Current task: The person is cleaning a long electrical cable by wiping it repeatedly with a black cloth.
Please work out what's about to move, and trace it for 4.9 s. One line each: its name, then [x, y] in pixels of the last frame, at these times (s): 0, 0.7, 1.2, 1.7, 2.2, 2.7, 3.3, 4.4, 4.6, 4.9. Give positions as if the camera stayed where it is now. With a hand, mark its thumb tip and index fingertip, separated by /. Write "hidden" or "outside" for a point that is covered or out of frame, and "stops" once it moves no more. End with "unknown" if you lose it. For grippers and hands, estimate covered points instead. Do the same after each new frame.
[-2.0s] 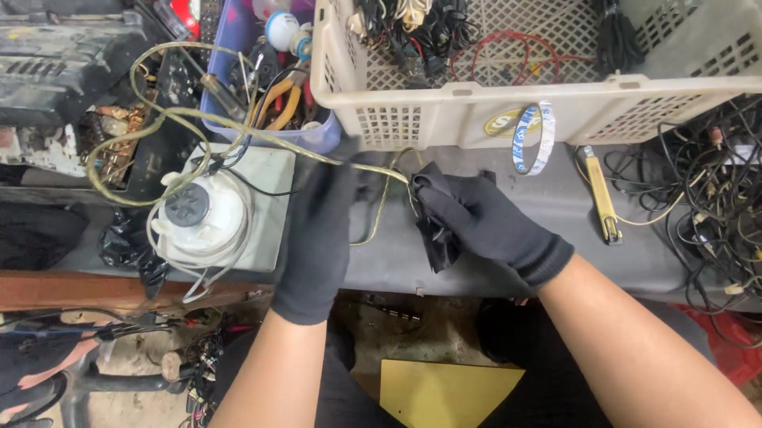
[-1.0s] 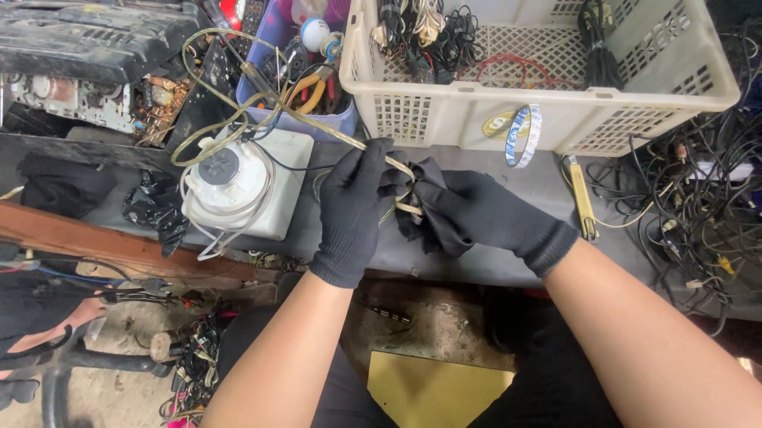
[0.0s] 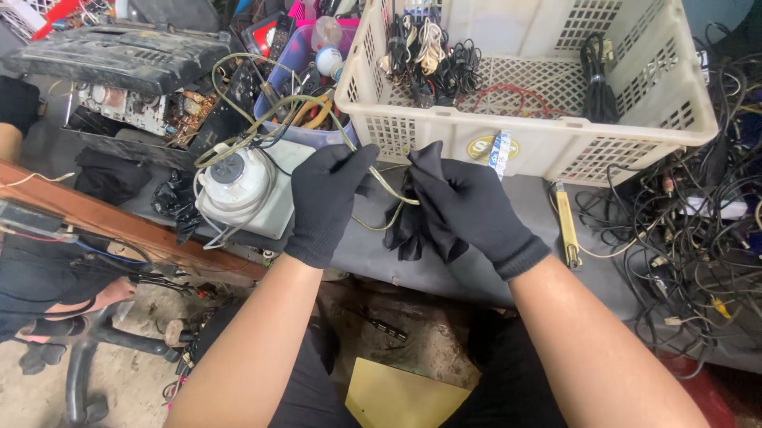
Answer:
black cloth: [424, 216] [430, 231] [420, 206] [400, 206] [399, 192] [404, 196] [397, 195] [442, 168] [444, 172] [437, 170]
long translucent yellowish cable: [304, 105] [320, 106] [314, 101] [294, 101] [296, 98] [301, 86] [285, 74] [333, 131] [336, 126] [334, 121]
left hand: [374, 151]/[370, 160] [410, 143]/[403, 147] [399, 137]/[398, 147] [374, 132]/[381, 147] [373, 134]/[396, 135] [353, 116]/[367, 137] [330, 106]/[347, 110] [422, 194]/[416, 188] [413, 187]/[404, 181] [384, 177]/[386, 175]
right hand: [421, 175]/[426, 195] [416, 182]/[416, 202] [412, 165]/[407, 183] [383, 153]/[374, 157] [391, 167]/[394, 193] [396, 180]/[404, 211] [394, 170]/[417, 204] [453, 99]/[454, 106] [465, 102]/[472, 110] [451, 103]/[462, 110]

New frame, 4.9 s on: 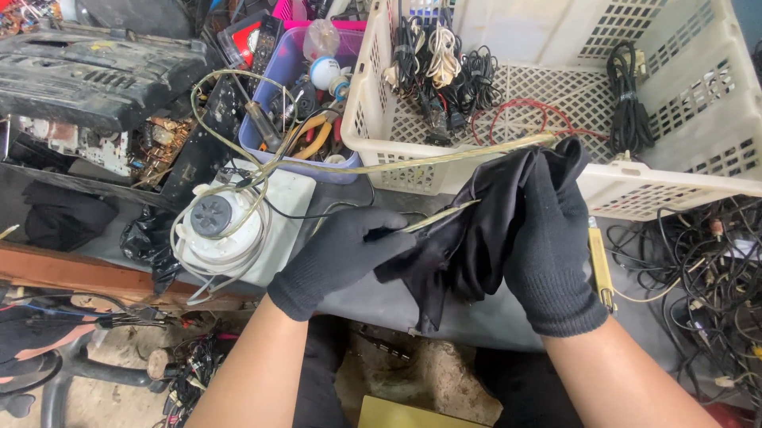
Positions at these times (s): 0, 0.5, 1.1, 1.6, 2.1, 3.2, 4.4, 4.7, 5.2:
black cloth: [474, 232] [461, 234] [422, 247] [431, 258] [440, 245] [450, 270] [446, 258] [446, 243] [442, 233]
long translucent yellowish cable: [345, 170] [326, 212] [297, 230] [266, 214] [327, 261] [305, 178] [301, 182] [280, 173] [279, 201]
left hand: [407, 235]/[408, 230] [419, 223]/[415, 185] [373, 185]/[393, 174] [332, 159]/[354, 161] [422, 191]/[426, 186] [368, 173]/[387, 156] [416, 202]/[423, 203] [328, 164]/[351, 159] [415, 186]/[429, 182]
right hand: [497, 157]/[501, 156] [442, 185]/[448, 185] [416, 225]/[427, 259] [422, 251]/[426, 270] [432, 227]/[453, 282] [433, 245]/[450, 269] [429, 229]/[439, 257] [421, 234]/[436, 265] [417, 224]/[438, 266]

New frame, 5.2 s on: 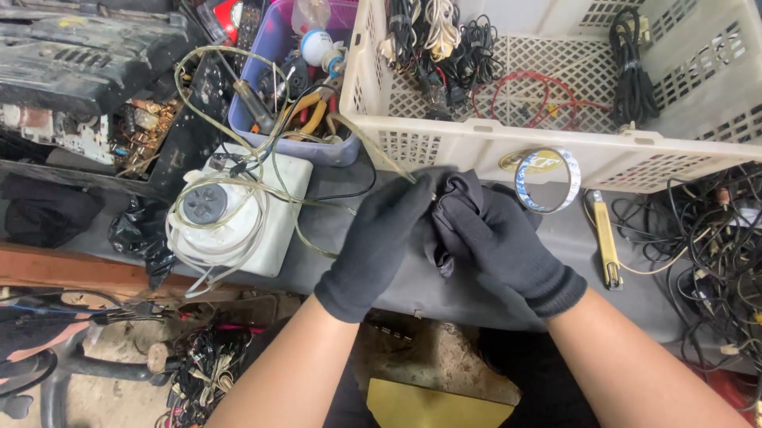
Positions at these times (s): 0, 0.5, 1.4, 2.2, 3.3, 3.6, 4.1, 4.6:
black cloth: [452, 216] [460, 243] [457, 260] [457, 231] [424, 264] [440, 246] [429, 256] [426, 260]
long translucent yellowish cable: [280, 190] [256, 153] [268, 171] [256, 175] [230, 177] [235, 176] [264, 176] [256, 163]
left hand: [424, 168]/[438, 163] [272, 157]/[305, 146] [323, 169]/[346, 217] [278, 168]/[305, 211] [247, 177]/[273, 208] [266, 174]/[291, 209] [305, 173]/[329, 210] [287, 159]/[313, 194]
right hand: [427, 208]/[449, 251] [428, 235]/[447, 253] [435, 237]/[429, 240] [471, 193]/[467, 197] [449, 244]/[456, 229] [453, 221]/[454, 227] [421, 240]/[411, 237] [433, 244]/[442, 267]

